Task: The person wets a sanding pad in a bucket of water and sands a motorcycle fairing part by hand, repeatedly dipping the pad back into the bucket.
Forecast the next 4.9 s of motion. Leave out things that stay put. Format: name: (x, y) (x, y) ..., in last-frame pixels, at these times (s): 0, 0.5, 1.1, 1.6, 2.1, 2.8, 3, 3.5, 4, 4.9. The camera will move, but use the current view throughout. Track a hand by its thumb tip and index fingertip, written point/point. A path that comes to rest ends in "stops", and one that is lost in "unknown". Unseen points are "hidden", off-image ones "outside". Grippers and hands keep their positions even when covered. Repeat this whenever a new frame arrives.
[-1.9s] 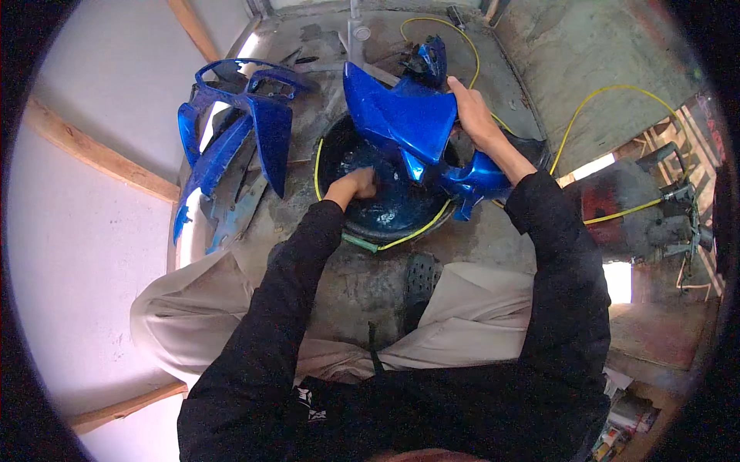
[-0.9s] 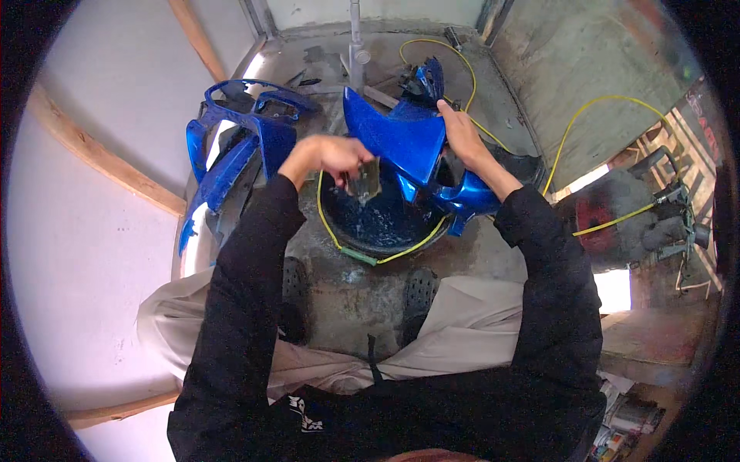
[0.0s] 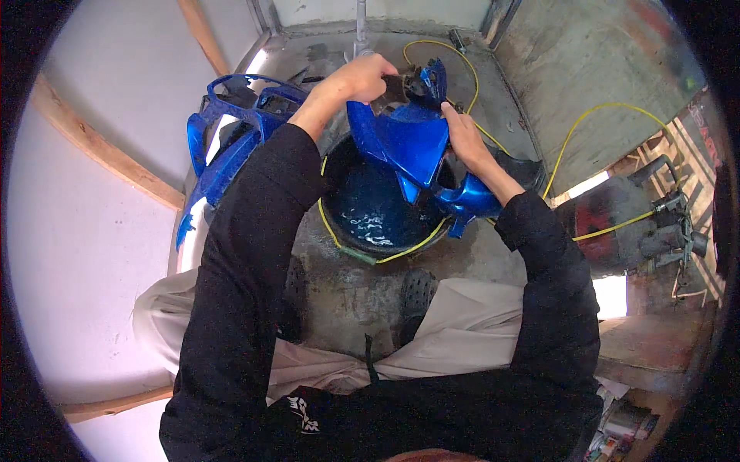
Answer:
small dark sanding pad: (392, 90) (346, 200) (357, 195) (368, 190) (378, 117) (346, 195) (352, 203) (368, 223) (409, 124) hidden
left hand: (374, 85)/(395, 82) (345, 198)/(355, 188) (371, 201)/(373, 202) (365, 189)/(375, 195) (385, 108)/(398, 113) (346, 192)/(358, 193) (357, 196)/(358, 191) (371, 218)/(382, 221) (414, 117)/(428, 120) (347, 85)/(363, 78)

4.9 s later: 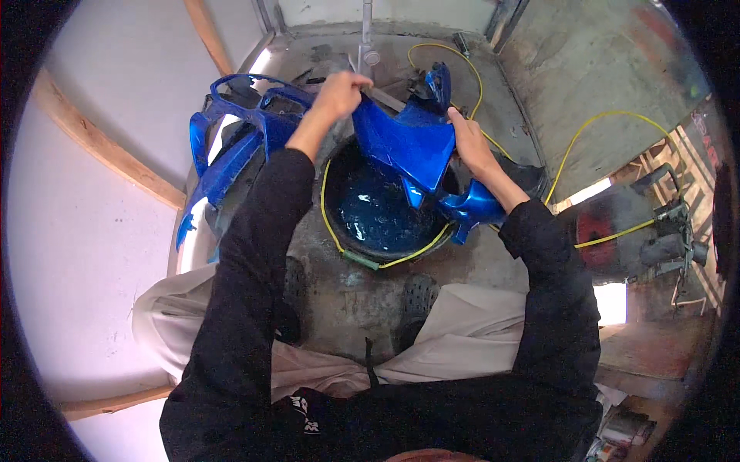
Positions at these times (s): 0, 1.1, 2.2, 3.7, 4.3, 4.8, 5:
small dark sanding pad: hidden (383, 125) (385, 126) (428, 171) (417, 164) (399, 165) (423, 171)
left hand: (355, 87)/(371, 81) (382, 135)/(387, 121) (383, 136)/(394, 122) (421, 189)/(441, 173) (411, 181)/(424, 162) (392, 175)/(413, 163) (415, 187)/(433, 172)
right hand: (453, 105)/(450, 138) (445, 111)/(443, 134) (447, 115)/(443, 121) (439, 114)/(445, 148) (442, 119)/(440, 133) (439, 118)/(440, 141) (447, 119)/(448, 139)

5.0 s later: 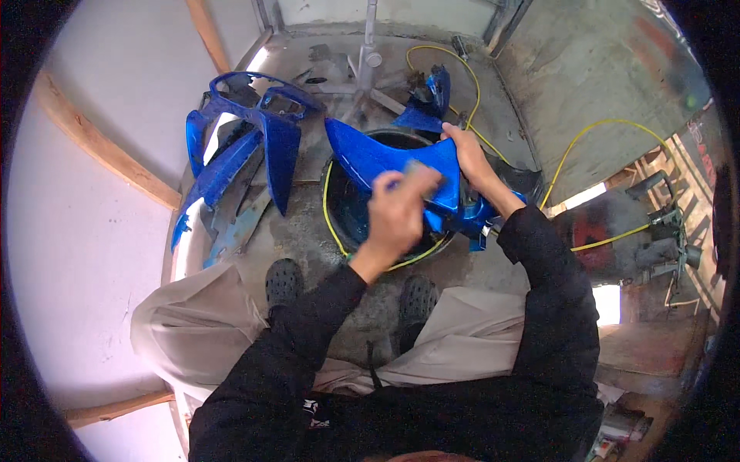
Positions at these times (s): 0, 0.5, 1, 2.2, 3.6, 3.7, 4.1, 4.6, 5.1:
glossy blue motorcycle fairing: (420, 157) (422, 161) (415, 164) (401, 166) (415, 162) (404, 163) stops
small dark sanding pad: (424, 176) (427, 181) (393, 161) (353, 148) (386, 166) (421, 207) (418, 201) (376, 158) (359, 150)
left hand: (416, 192)/(434, 177) (419, 198)/(438, 184) (389, 173)/(404, 158) (353, 157)/(365, 141) (382, 178)/(401, 163) (405, 214)/(425, 201) (405, 209)/(424, 196) (371, 169)/(387, 154) (360, 163)/(371, 146)
right hand: (446, 123)/(446, 143) (454, 128)/(446, 139) (436, 116)/(427, 140) (429, 118)/(423, 141) (441, 117)/(433, 139) (438, 117)/(430, 139) (439, 116)/(431, 138) (429, 119)/(422, 139) (432, 118)/(426, 139)

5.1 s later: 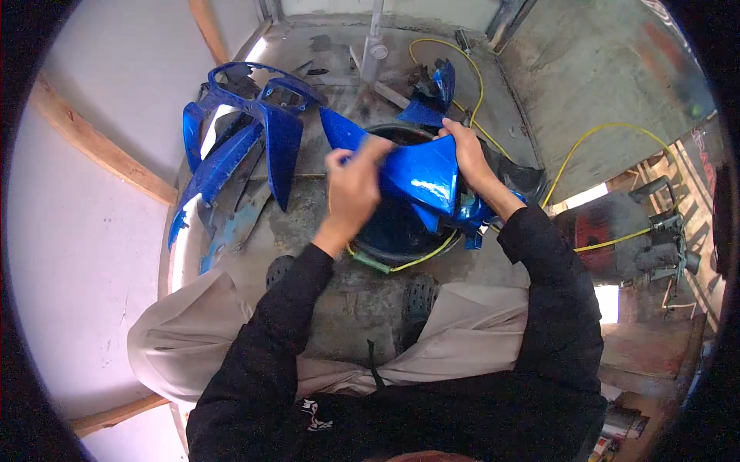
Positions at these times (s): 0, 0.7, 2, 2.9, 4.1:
small dark sanding pad: (377, 147) (413, 170) (391, 146) (359, 129) (368, 144)
left hand: (377, 161)/(389, 143) (408, 191)/(425, 172) (392, 160)/(403, 141) (354, 146)/(358, 128) (376, 161)/(381, 147)
right hand: (448, 116)/(441, 138) (453, 116)/(446, 141) (458, 116)/(450, 140) (446, 116)/(438, 138) (440, 129)/(432, 132)

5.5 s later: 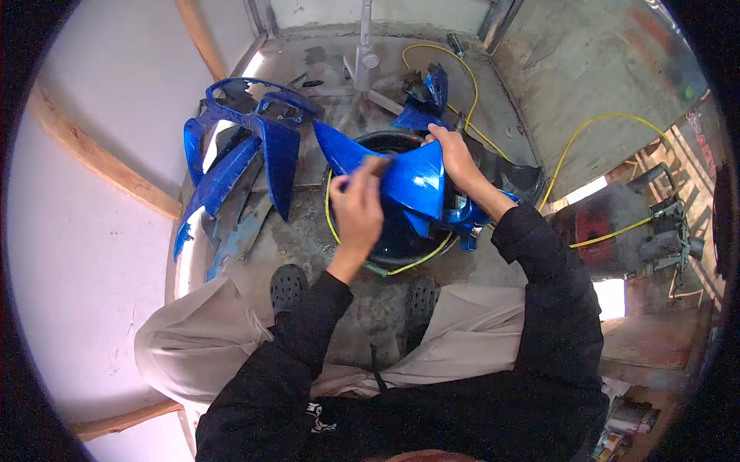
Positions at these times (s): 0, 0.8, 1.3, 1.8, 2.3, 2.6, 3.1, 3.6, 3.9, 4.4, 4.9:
small dark sanding pad: (377, 166) (433, 193) (436, 204) (418, 184) (390, 166) (439, 197) (428, 192) (418, 184) (414, 180) (425, 188) (430, 194)
left hand: (375, 179)/(380, 163) (427, 203)/(440, 185) (420, 207)/(435, 191) (409, 195)/(423, 177) (382, 180)/(388, 162) (423, 208)/(437, 187) (413, 202)/(426, 186) (409, 194)/(422, 177) (417, 197)/(423, 177) (416, 205)/(427, 183) (421, 208)/(432, 188)

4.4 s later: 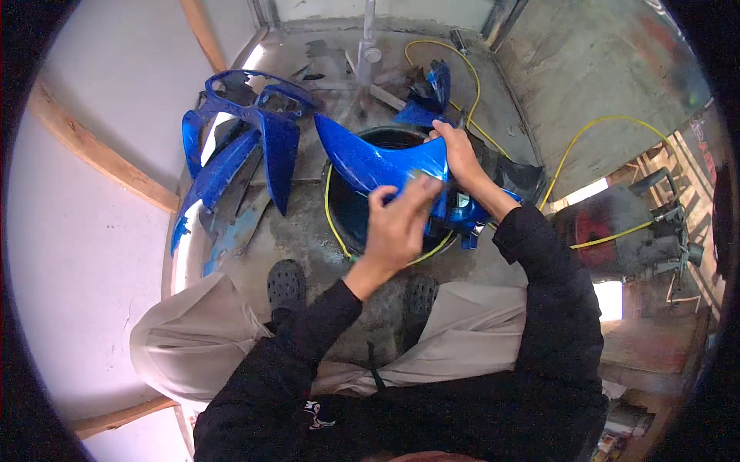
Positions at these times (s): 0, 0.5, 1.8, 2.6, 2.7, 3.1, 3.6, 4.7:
small dark sanding pad: (425, 185) (431, 191) (357, 150) (384, 158) (355, 146) (348, 136) (349, 142) (408, 176)
left hand: (416, 201)/(428, 179) (421, 205)/(432, 185) (370, 164)/(372, 143) (382, 175)/(389, 153) (368, 161)/(370, 142) (357, 154)/(358, 138) (371, 155)/(370, 135) (407, 191)/(414, 169)

